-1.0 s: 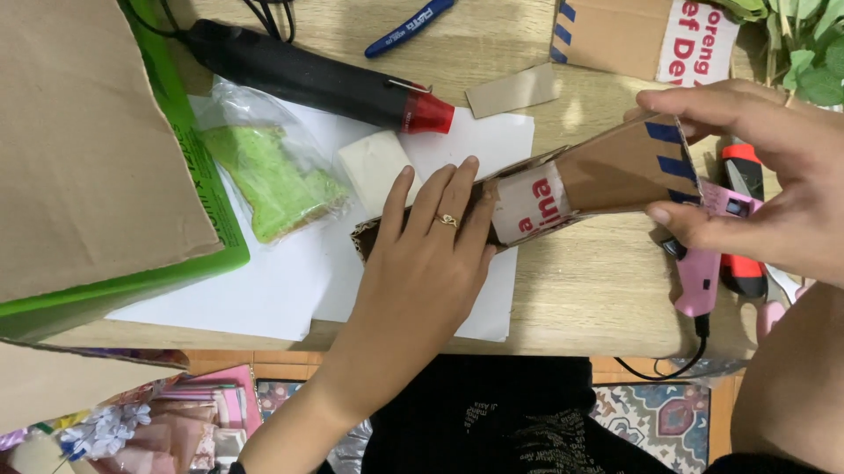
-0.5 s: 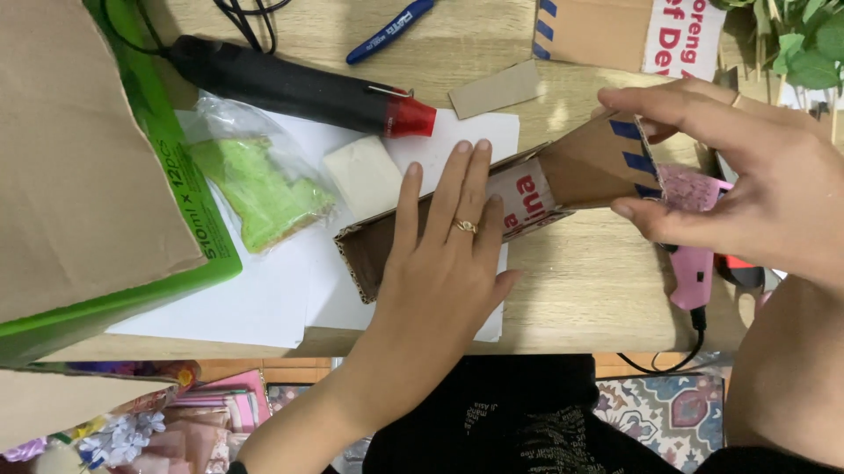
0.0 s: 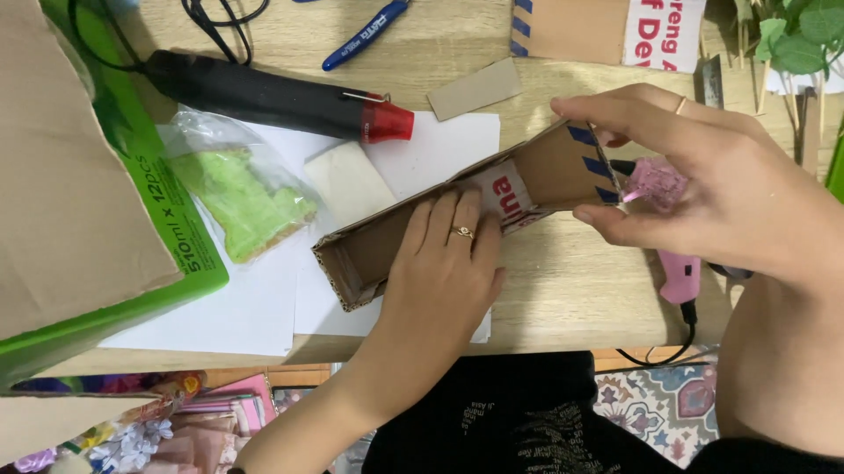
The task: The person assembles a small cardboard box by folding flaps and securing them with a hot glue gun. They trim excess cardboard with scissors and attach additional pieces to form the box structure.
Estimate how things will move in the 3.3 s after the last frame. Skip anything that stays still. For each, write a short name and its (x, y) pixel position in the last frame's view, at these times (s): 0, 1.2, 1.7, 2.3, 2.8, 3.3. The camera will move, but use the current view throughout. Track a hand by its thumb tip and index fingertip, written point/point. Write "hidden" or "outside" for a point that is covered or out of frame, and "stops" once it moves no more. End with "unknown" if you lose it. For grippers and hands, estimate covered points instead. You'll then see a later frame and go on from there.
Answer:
left hand: (494, 265)/(489, 217) (490, 263)/(484, 226) (524, 263)/(487, 133) (503, 234)/(487, 164) stops
right hand: (588, 220)/(560, 116) (567, 220)/(542, 118) (571, 216)/(544, 114) (566, 219)/(540, 115) (574, 234)/(558, 145) (542, 235)/(596, 169)

